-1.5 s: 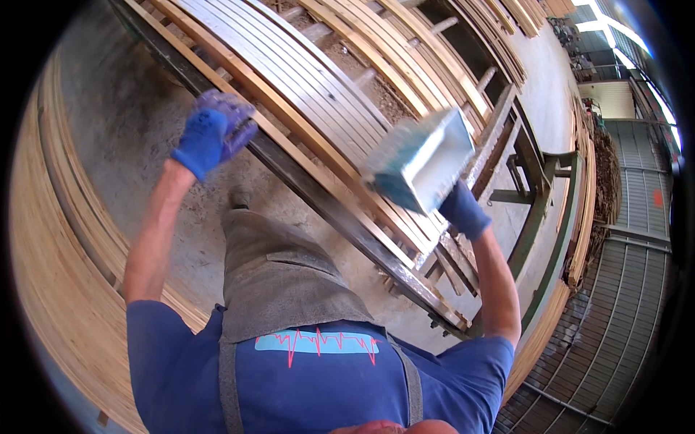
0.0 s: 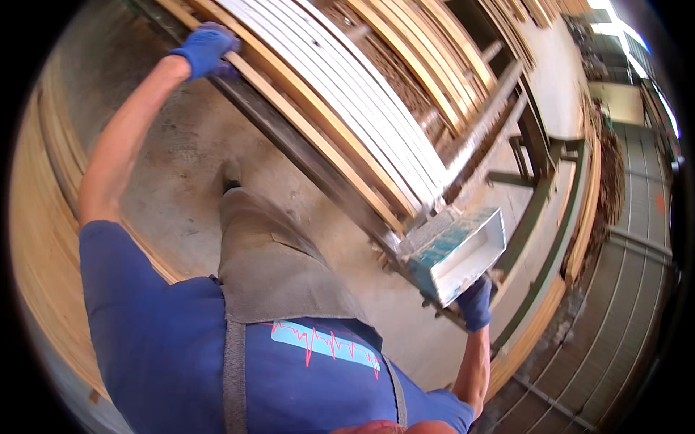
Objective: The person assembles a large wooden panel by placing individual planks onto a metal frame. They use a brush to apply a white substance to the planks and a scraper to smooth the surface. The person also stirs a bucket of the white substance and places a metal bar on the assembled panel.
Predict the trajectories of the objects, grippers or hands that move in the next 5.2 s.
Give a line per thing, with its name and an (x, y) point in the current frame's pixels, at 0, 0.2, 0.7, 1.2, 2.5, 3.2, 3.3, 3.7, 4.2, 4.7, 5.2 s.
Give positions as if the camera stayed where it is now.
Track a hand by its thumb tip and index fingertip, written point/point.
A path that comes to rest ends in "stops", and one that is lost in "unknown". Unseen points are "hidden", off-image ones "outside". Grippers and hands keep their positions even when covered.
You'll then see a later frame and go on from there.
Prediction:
blue-and-white glue applicator box: (456, 256) (389, 161) outside (455, 249) (449, 177) outside outside hidden hidden hidden hidden
long narrow-edged wooden plank: (293, 117) (272, 85) hidden hidden hidden hidden hidden hidden hidden hidden hidden
left hand: (231, 68)/(236, 48) (241, 66)/(242, 55) (130, 90)/(129, 82) (195, 209)/(196, 215) (320, 89)/(315, 66) (142, 150)/(145, 151) (136, 118)/(139, 118) (116, 42)/(117, 47) (94, 26)/(98, 28) unknown
right hand: (451, 276)/(456, 263) (404, 206)/(409, 192) (232, 25)/(246, 30) (450, 275)/(454, 265) (449, 216)/(456, 199) outside outside unknown

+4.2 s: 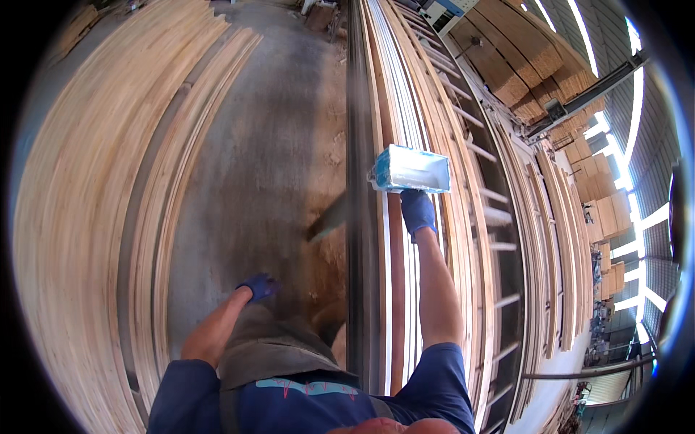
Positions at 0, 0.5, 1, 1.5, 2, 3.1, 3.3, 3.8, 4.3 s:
blue-and-white glue applicator box: (410, 170) (394, 65) (385, 27) (375, 4) outside outside outside outside outside
left hand: (277, 285)/(276, 281) (229, 161)/(230, 170) (255, 79)/(254, 86) (280, 49)/(278, 53) (288, 21)/(287, 24) (293, 3)/(294, 6) outside outside outside/(298, 1)
right hand: (407, 188)/(408, 190) (390, 75)/(391, 79) (382, 30)/(383, 34) (374, 6)/(374, 9) outside outside outside (330, 5)/(330, 6) outside

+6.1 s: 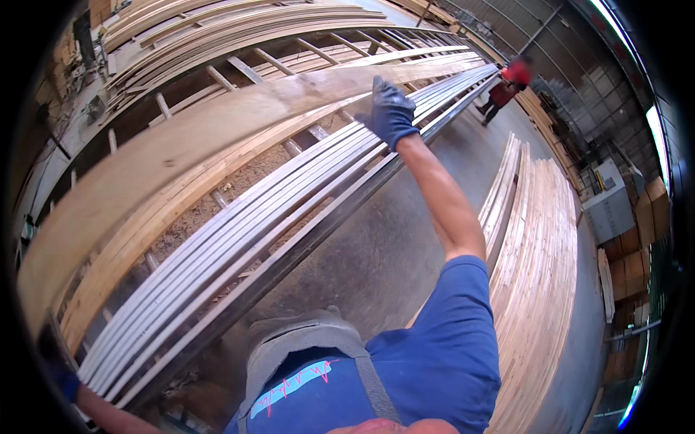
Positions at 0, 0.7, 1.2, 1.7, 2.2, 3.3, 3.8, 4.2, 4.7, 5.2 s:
long wide plank with white edge: (223, 117) (560, 220) (611, 253) (572, 314) (590, 235) (543, 79) (496, 5) (496, 36) (489, 92) (477, 108)

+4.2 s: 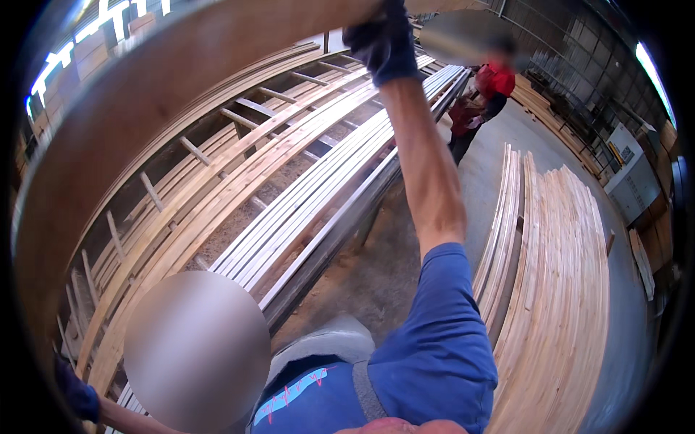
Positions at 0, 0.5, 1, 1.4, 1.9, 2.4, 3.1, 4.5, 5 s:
long wide plank with white edge: (185, 65) (340, 236) (340, 269) (316, 286) (283, 301) (223, 351) (155, 424) outside hidden
right hand: outside (413, 154)/(394, 151) (398, 190)/(380, 189) (388, 190)/(379, 203) (375, 191)/(375, 196) (363, 188)/(359, 192) (290, 279)/(293, 268) (241, 370)/(241, 359) (109, 374)/(107, 371)

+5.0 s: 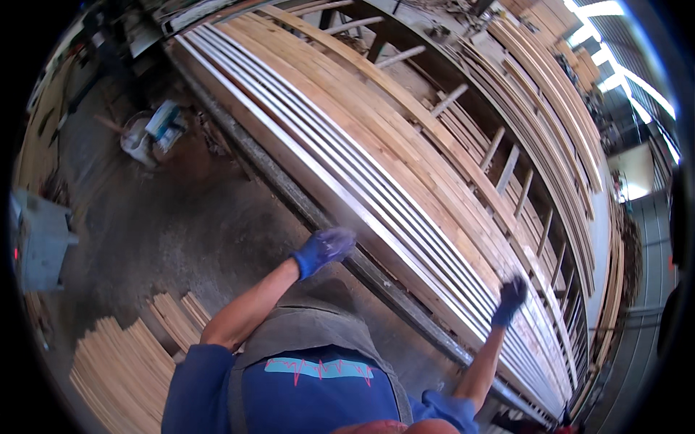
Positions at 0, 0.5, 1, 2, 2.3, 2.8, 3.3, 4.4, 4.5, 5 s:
long pinkish wooden plank: (407, 195) (407, 195) (407, 195) (339, 73) (320, 80) (306, 40) (346, 35) hidden hidden hidden
bunch of three white-edged planks: hidden (259, 97) (259, 97) (259, 97) (259, 97) (259, 97) (242, 79) (330, 84) (330, 83) (347, 97)
left hand: (346, 240)/(350, 236) (234, 101)/(243, 97) (217, 19)/(214, 19) (263, 17)/(263, 18) (259, 23)/(254, 25) (261, 15)/(258, 14) (206, 29)/(212, 30) (254, 12)/(258, 15) (253, 13)/(257, 15) (246, 14)/(251, 17)
right hand: (508, 283)/(510, 279) (419, 144)/(422, 149) (404, 116)/(402, 117) (340, 87)/(342, 86) (314, 71)/(320, 68) (325, 63)/(332, 60) (353, 43)/(362, 43) (322, 80)/(316, 90) (326, 80)/(319, 88) (330, 80)/(323, 88)

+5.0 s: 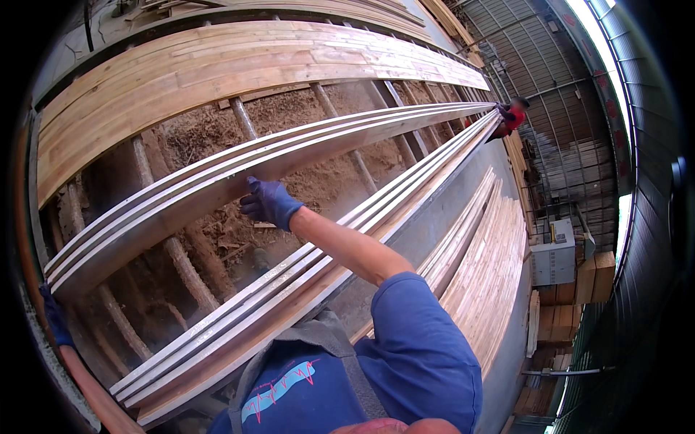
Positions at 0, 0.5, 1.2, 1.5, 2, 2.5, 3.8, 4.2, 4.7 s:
long wide plank with white edge: (309, 302) (309, 302) (309, 302) (309, 302) (309, 302) (309, 302) (298, 268) (284, 244) (288, 265)
bunch of three white-edged planks: (261, 161) (196, 182) (167, 167) (185, 188) stops
long plank with white edge: hidden hidden hidden (224, 335) (224, 335) (224, 335) (262, 246) (271, 240) (277, 253)
long plank with white edge: hidden hidden hidden (198, 335) (198, 335) (198, 335) (198, 335) (198, 335) (268, 241)
left hand: (41, 288)/(42, 278) (53, 283)/(53, 275) (48, 261)/(46, 257) (81, 355)/(72, 345) (124, 397)/(112, 385) (127, 398)/(120, 384) (87, 365)/(88, 351) (92, 361)/(92, 349) (111, 392)/(107, 379)
right hand: (249, 176)/(247, 188) (254, 161)/(241, 165) (247, 136)/(237, 141) (270, 181)/(264, 192) (296, 219)/(289, 210) (292, 235)/(284, 228) (324, 270)/(320, 274) (312, 255)/(304, 258) (309, 260)/(300, 255)

